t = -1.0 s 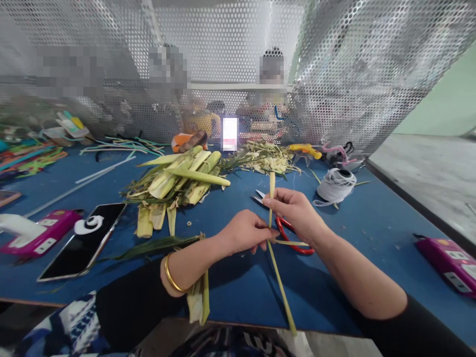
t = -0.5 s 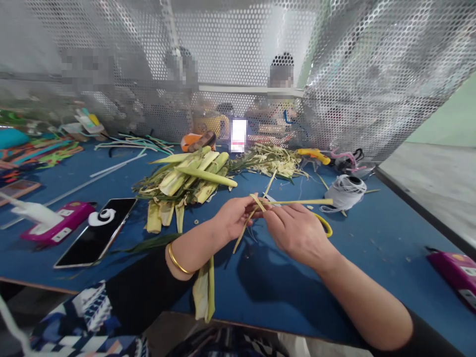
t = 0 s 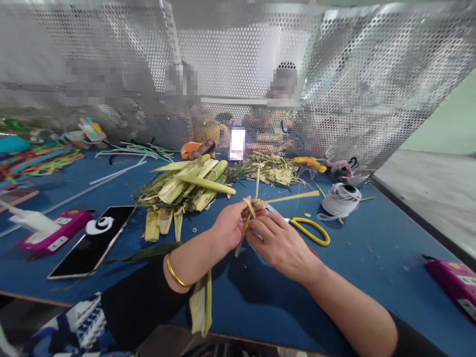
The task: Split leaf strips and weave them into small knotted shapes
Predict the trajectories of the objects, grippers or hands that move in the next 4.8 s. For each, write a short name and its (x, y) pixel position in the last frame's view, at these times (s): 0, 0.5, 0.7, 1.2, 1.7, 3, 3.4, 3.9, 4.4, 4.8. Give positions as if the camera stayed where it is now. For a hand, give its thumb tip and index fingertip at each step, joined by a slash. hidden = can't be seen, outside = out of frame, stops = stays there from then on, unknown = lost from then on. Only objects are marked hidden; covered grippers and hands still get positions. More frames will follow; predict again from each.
pale green woven leaf strips: (251, 206) (258, 211) (265, 211) (263, 211) (260, 211) (260, 207) (262, 209) (266, 215) (275, 233) (279, 235)
left hand: (251, 199)/(258, 202) (267, 207)/(268, 214) (266, 204)/(272, 213) (267, 212)/(268, 210) (267, 213)/(264, 213) (262, 209)/(263, 207) (264, 215)/(265, 213) (268, 223)/(271, 219) (273, 240)/(278, 242) (279, 245)/(283, 248)
right hand: (253, 234)/(248, 231) (260, 227)/(257, 233) (275, 207)/(276, 214) (267, 210)/(269, 219) (270, 217)/(262, 221) (278, 200)/(274, 204) (275, 210)/(277, 218) (274, 216)/(276, 226) (271, 215)/(276, 223) (285, 195)/(289, 204)

